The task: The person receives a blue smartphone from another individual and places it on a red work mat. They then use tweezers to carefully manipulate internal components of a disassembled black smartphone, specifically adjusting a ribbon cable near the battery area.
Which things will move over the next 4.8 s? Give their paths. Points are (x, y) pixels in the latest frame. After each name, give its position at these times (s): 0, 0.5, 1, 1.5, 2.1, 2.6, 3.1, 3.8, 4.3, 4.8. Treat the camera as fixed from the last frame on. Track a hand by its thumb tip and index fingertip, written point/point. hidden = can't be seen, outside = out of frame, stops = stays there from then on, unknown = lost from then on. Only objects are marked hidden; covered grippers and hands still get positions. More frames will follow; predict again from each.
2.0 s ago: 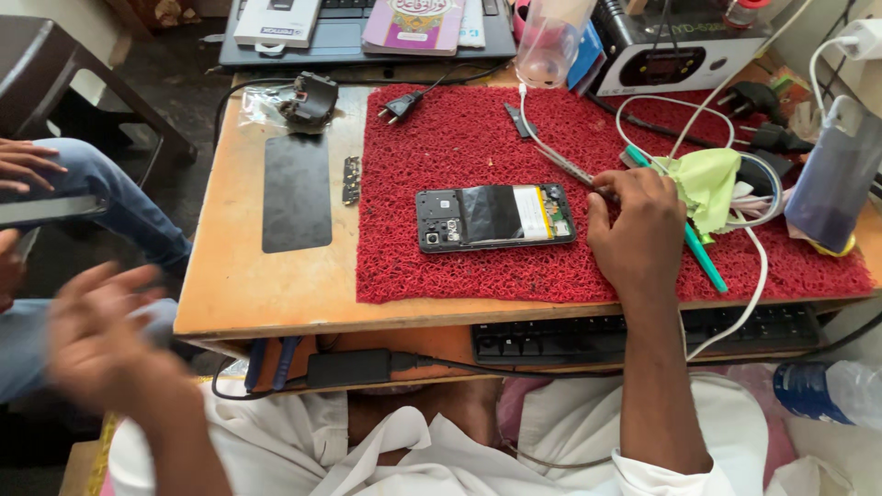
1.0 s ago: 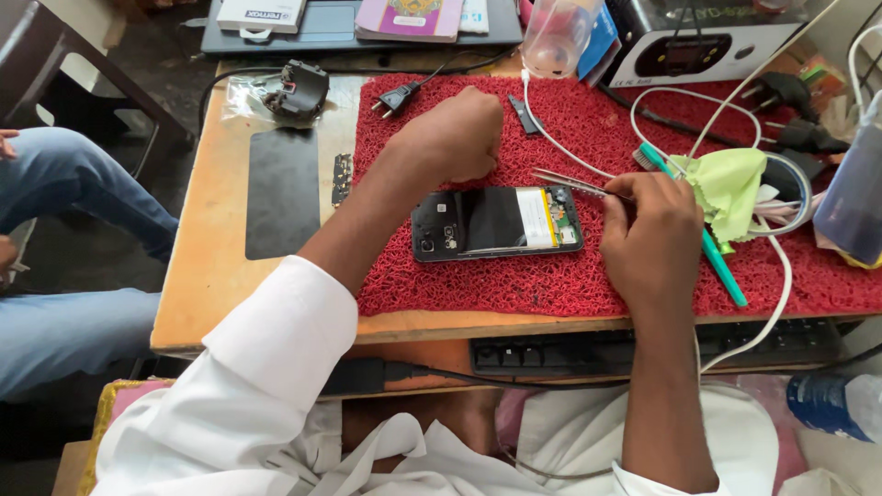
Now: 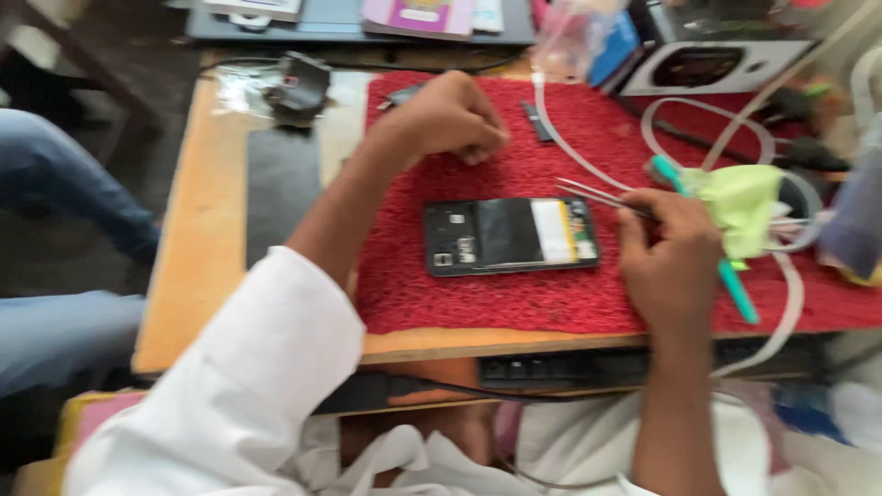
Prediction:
metal tweezers: (606, 198) (607, 200) (609, 201) (609, 201) (593, 194) (605, 180) (598, 190) (589, 209) stops
left hand: (503, 141)/(503, 141) (516, 127)/(520, 126) (503, 111)/(506, 109) (497, 126)/(503, 121) (511, 141)/(513, 124) (513, 152)/(528, 108) (524, 172)/(531, 159) (521, 183)/(525, 172) stops
right hand: (623, 214)/(631, 202) (535, 144)/(541, 133) (527, 68)/(537, 76) (528, 18)/(529, 12) (594, 202)/(602, 188) (611, 186)/(618, 176) (600, 191)/(605, 173) (584, 204)/(589, 190) stops

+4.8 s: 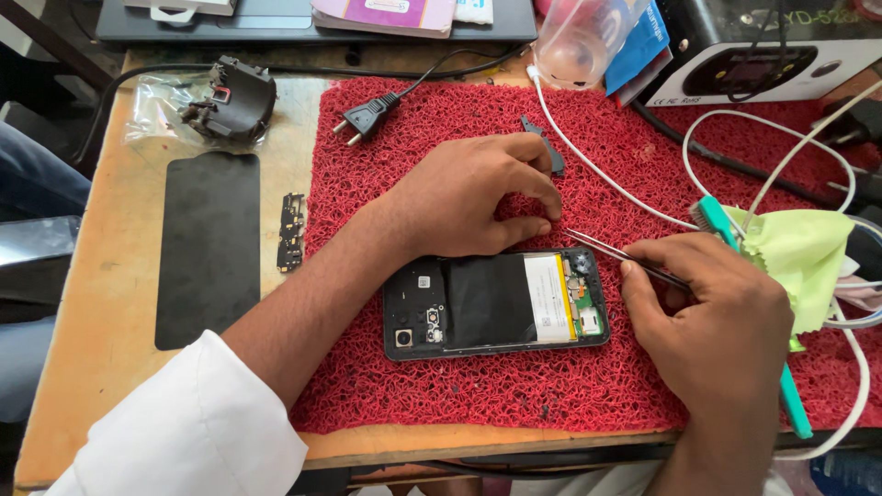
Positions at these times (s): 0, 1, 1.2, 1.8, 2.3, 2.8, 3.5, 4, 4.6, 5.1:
metal tweezers: (631, 260) (648, 259) (647, 257) (654, 270) (660, 287) (657, 286) (655, 284) (651, 280) (660, 279) hidden
left hand: (541, 230)/(549, 216) (567, 314)/(549, 248) (571, 294)/(549, 245) (579, 291)/(557, 244) (579, 283)/(552, 246) (563, 276)/(556, 245) (573, 250)/(579, 238) (572, 255)/(588, 225) (571, 202)/(578, 167) (540, 194)/(546, 176)
right hand: (629, 264)/(635, 246) (647, 259)/(654, 244) (643, 264)/(651, 239) (642, 272)/(648, 248) (651, 286)/(646, 267) (630, 280)/(636, 262) (629, 281)/(637, 265) (630, 279)/(630, 256) (635, 270)/(642, 246) (616, 315)/(602, 294)

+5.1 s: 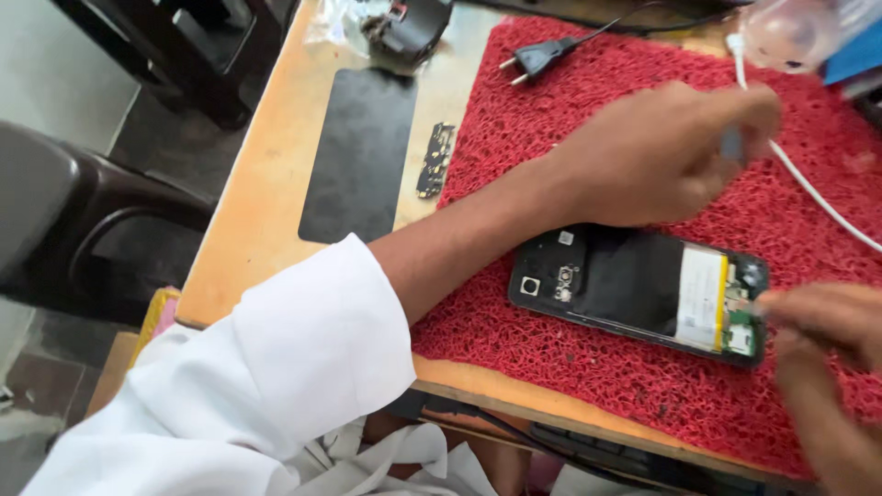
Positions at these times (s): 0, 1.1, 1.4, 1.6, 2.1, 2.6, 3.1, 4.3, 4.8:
metal tweezers: hidden (620, 330) (600, 325) (611, 329) (582, 323) (584, 323) (591, 327) (578, 324) (569, 317)
left hand: (739, 166)/(759, 145) (726, 262)/(705, 232) (728, 264)/(710, 231) (729, 263)/(713, 227) (730, 264)/(710, 232) (734, 261)/(712, 229) (735, 262)/(711, 229) (731, 252)/(711, 223) (726, 253)/(708, 224)
right hand: (779, 328)/(769, 299) (619, 335)/(622, 311) (596, 331)/(602, 309) (604, 333)/(611, 309) (593, 328)/(595, 310) (593, 329)/(597, 313) (606, 339)/(607, 321) (590, 330)/(595, 320) (583, 323)/(584, 309)

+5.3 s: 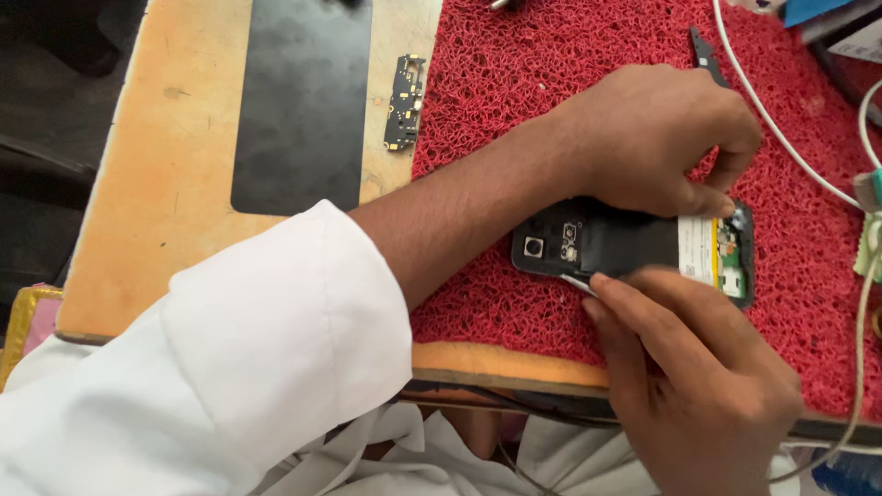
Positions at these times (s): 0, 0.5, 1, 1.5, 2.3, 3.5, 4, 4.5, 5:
metal tweezers: (584, 287) (588, 282) (589, 283) (616, 331) (606, 299) (593, 290) (594, 290) (662, 317) (653, 317)
left hand: (714, 211)/(702, 188) (726, 205)/(714, 178) (734, 209)/(723, 180) (737, 210)/(722, 180) (734, 208)/(721, 179) (738, 210)/(717, 178) (735, 209)/(717, 176) (734, 209)/(720, 179) (741, 213)/(723, 180)
right hand: (595, 305)/(608, 282) (597, 299)/(611, 282) (605, 308)/(608, 286) (593, 322)/(601, 299) (622, 319)/(618, 286) (623, 314)/(613, 287) (620, 309)/(614, 288) (620, 310)/(605, 286) (610, 306)/(595, 287)

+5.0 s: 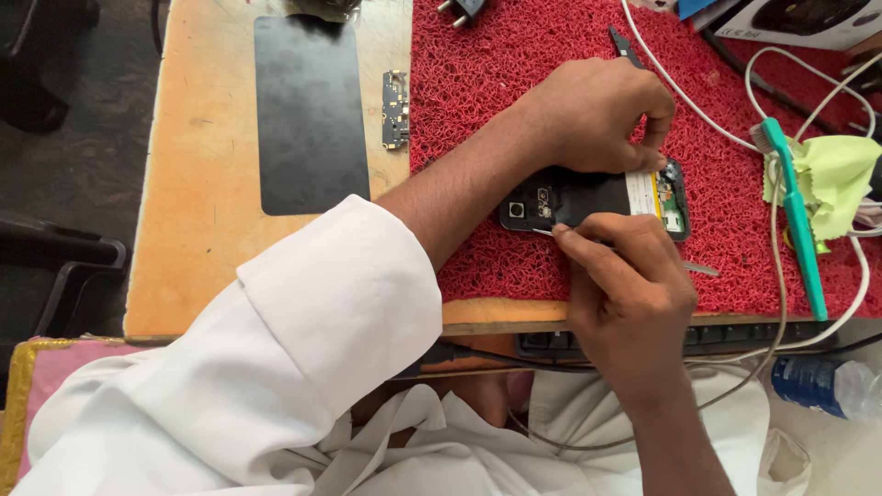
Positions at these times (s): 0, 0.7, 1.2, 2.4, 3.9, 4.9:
metal tweezers: (606, 247) (586, 244) (597, 253) (770, 258) (690, 249) (630, 243)
left hand: (656, 168)/(639, 146) (657, 169)/(639, 147) (652, 164)/(638, 144) (652, 221)/(647, 147) (650, 212)/(639, 143) (643, 207)/(633, 144)
right hand: (574, 248)/(561, 231) (560, 252)/(543, 227) (562, 251)/(551, 234) (725, 258)/(727, 239) (638, 249)/(638, 232) (578, 250)/(571, 230)

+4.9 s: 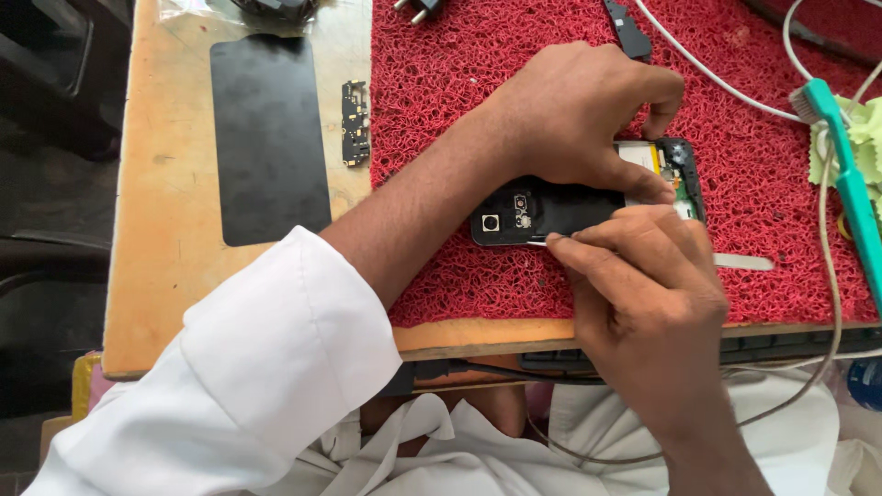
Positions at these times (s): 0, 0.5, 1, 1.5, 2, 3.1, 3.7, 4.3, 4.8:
metal tweezers: (627, 251) (604, 265) (603, 259) (612, 269) (601, 260) (601, 261) (605, 273) (619, 341) (598, 269)
right hand: (569, 259)/(555, 240) (541, 261)/(539, 243) (546, 257)/(547, 237) (551, 258)/(555, 247) (543, 257)/(545, 242) (539, 260)/(543, 241) (546, 262)/(551, 251) (558, 326)/(568, 320) (546, 261)/(547, 247)

